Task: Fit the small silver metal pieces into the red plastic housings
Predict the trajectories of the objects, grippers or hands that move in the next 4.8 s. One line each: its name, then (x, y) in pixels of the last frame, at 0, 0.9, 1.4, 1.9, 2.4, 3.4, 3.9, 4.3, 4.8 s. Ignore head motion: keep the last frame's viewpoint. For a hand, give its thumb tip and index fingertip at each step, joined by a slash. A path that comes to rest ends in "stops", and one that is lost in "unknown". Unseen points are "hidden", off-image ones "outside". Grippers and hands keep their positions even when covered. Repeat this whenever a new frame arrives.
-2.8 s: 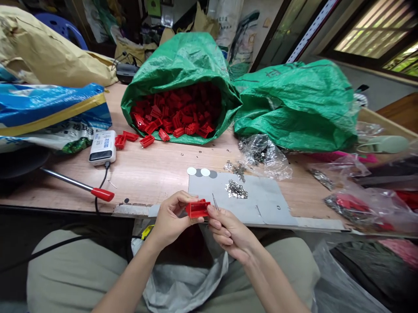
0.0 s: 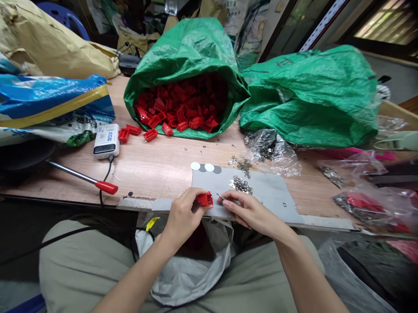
right hand: (222, 201)/(219, 204) (219, 198)/(216, 205) (218, 197)/(214, 203) (217, 198)/(215, 204) stops

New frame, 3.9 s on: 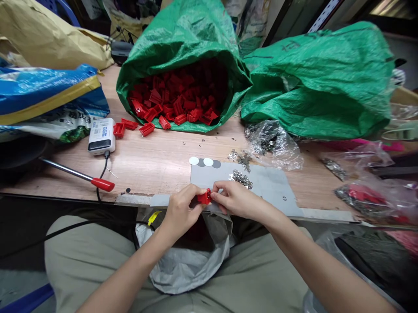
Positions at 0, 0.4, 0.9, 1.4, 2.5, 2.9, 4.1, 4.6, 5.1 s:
red plastic housing: (204, 197) (204, 197) (205, 198) (205, 198) (182, 223) hidden hidden hidden hidden
red plastic housing: (146, 129) (146, 129) (146, 129) (146, 129) (146, 129) (146, 129) (196, 190) stops
small yellow-handled screwdriver: (215, 193) (217, 195) (217, 195) (217, 193) hidden hidden (253, 164) (243, 182) (218, 189)
left hand: (205, 201)/(207, 195) (207, 201)/(206, 197) (207, 200)/(208, 196) (206, 201)/(208, 197) (172, 211)/(182, 225) (193, 254)/(188, 224) (201, 199)/(203, 189) (202, 198)/(199, 192) (199, 194)/(195, 190)
right hand: (211, 196)/(215, 202) (215, 196)/(214, 202) (213, 195)/(215, 203) (213, 196)/(215, 203) (205, 212)/(193, 199) (161, 153)/(157, 142) (252, 166)/(250, 171) (228, 178)/(226, 183) (205, 187)/(204, 192)

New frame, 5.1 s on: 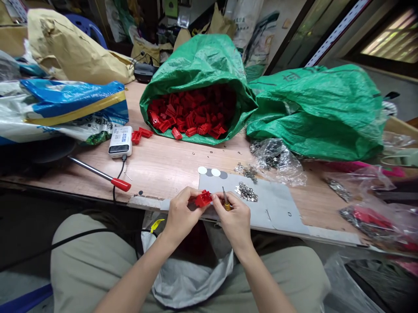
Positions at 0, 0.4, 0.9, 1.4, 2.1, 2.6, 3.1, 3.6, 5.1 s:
red plastic housing: (203, 199) (203, 199) (203, 200) (204, 202) (205, 211) (205, 204) stops
small yellow-handled screwdriver: (225, 198) (223, 198) (219, 197) (217, 196) (216, 203) (256, 192) (247, 186) (246, 184) (221, 195)
left hand: (208, 201)/(204, 197) (207, 201)/(203, 197) (205, 202)/(204, 198) (205, 205)/(205, 199) (210, 217)/(203, 208) (206, 207)/(209, 198) (206, 206)/(210, 199) (206, 206)/(210, 199) (205, 206)/(205, 203)
right hand: (214, 195)/(212, 200) (212, 196)/(211, 202) (212, 196)/(212, 202) (211, 199)/(217, 208) (209, 207)/(209, 213) (245, 194)/(245, 195) (239, 191)/(240, 192) (240, 191)/(242, 193) (212, 197)/(213, 202)

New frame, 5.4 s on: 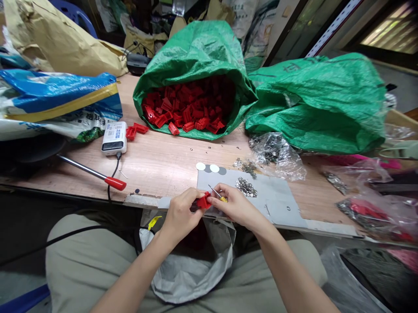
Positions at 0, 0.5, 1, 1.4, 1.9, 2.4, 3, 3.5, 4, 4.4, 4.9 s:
small yellow-handled screwdriver: (217, 194) (222, 200) stops
right hand: (208, 198)/(213, 199) (221, 201)/(216, 203) (219, 199)/(215, 206) (219, 197)/(214, 204) (219, 196)/(211, 201) (218, 197)/(211, 203) (217, 202)/(208, 205) (217, 199)/(213, 206) (215, 200)/(216, 207) stops

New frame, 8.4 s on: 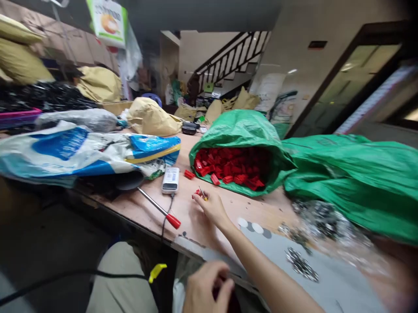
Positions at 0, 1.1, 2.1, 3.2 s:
red plastic housing: (198, 194) (255, 262) (254, 261) (267, 293)
small yellow-handled screwdriver: (204, 194) (319, 264) (275, 259) (285, 290)
left hand: (221, 274)/(223, 257) (251, 266)/(252, 255) (250, 265)/(255, 254) (260, 297)/(264, 283)
right hand: (196, 196)/(195, 200) (301, 256)/(297, 263) (262, 257)/(266, 273) (276, 292)/(273, 302)

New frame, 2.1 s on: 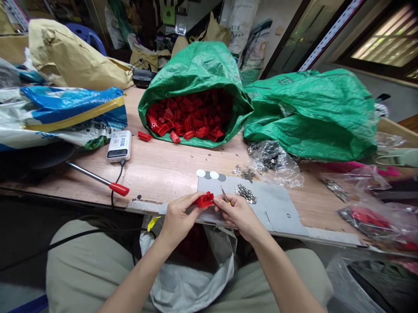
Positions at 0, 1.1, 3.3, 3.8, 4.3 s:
red plastic housing: (205, 201) (218, 223) hidden hidden (208, 198)
small yellow-handled screwdriver: (224, 195) (227, 216) hidden hidden (237, 194)
left hand: (203, 205)/(207, 195) (207, 226)/(210, 216) unknown
right hand: (212, 196)/(216, 207) (216, 221)/(218, 226) unknown

